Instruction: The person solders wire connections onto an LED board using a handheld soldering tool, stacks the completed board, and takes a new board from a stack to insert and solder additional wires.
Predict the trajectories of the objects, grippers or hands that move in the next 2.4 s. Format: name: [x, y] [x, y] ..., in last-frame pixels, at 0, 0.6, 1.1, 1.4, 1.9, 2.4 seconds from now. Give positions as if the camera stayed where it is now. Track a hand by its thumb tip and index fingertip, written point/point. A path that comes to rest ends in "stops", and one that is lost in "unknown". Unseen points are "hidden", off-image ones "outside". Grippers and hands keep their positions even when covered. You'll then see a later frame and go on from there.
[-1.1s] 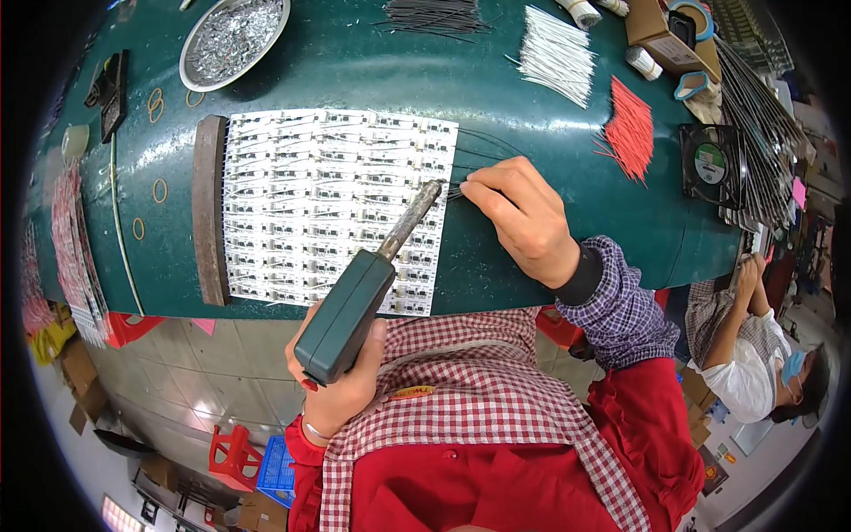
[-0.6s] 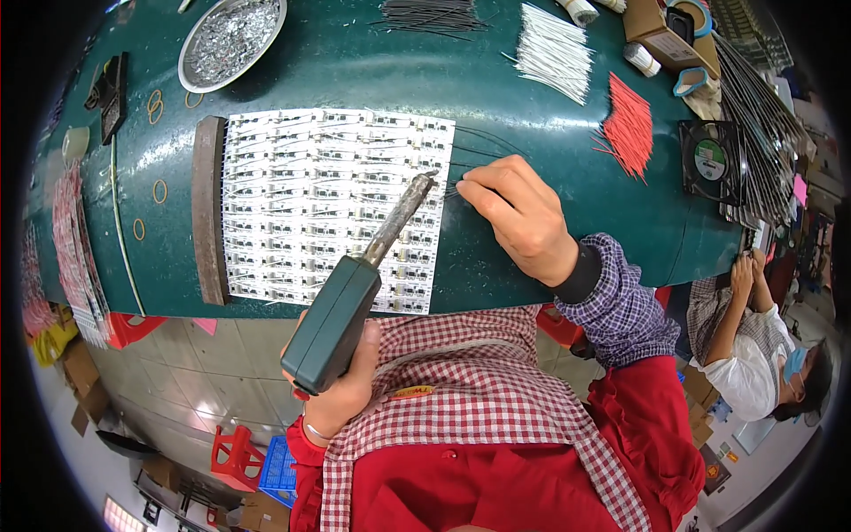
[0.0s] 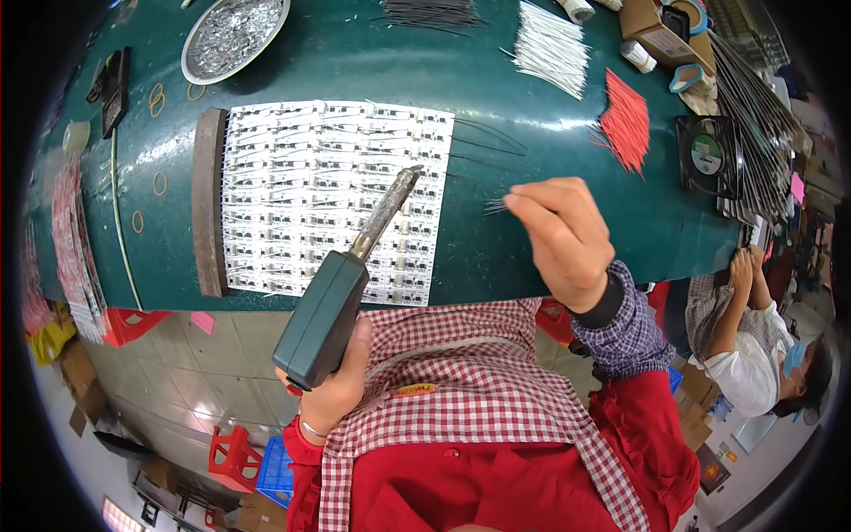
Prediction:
green soldering gun: [331, 302] [336, 310] [354, 304] [356, 304] [340, 316] [348, 318]
small bunch of black wires: [497, 206] [449, 205] [447, 200] [448, 200] [454, 203] [448, 216]
left hand: [363, 327]/[340, 303] [364, 332]/[346, 311] [373, 329]/[360, 310] [373, 328]/[363, 311] [368, 334]/[351, 317] [372, 340]/[357, 319]
right hand: [523, 216]/[516, 194] [473, 220]/[463, 196] [470, 214]/[460, 194] [469, 215]/[459, 195] [474, 216]/[466, 193] [471, 232]/[461, 210]

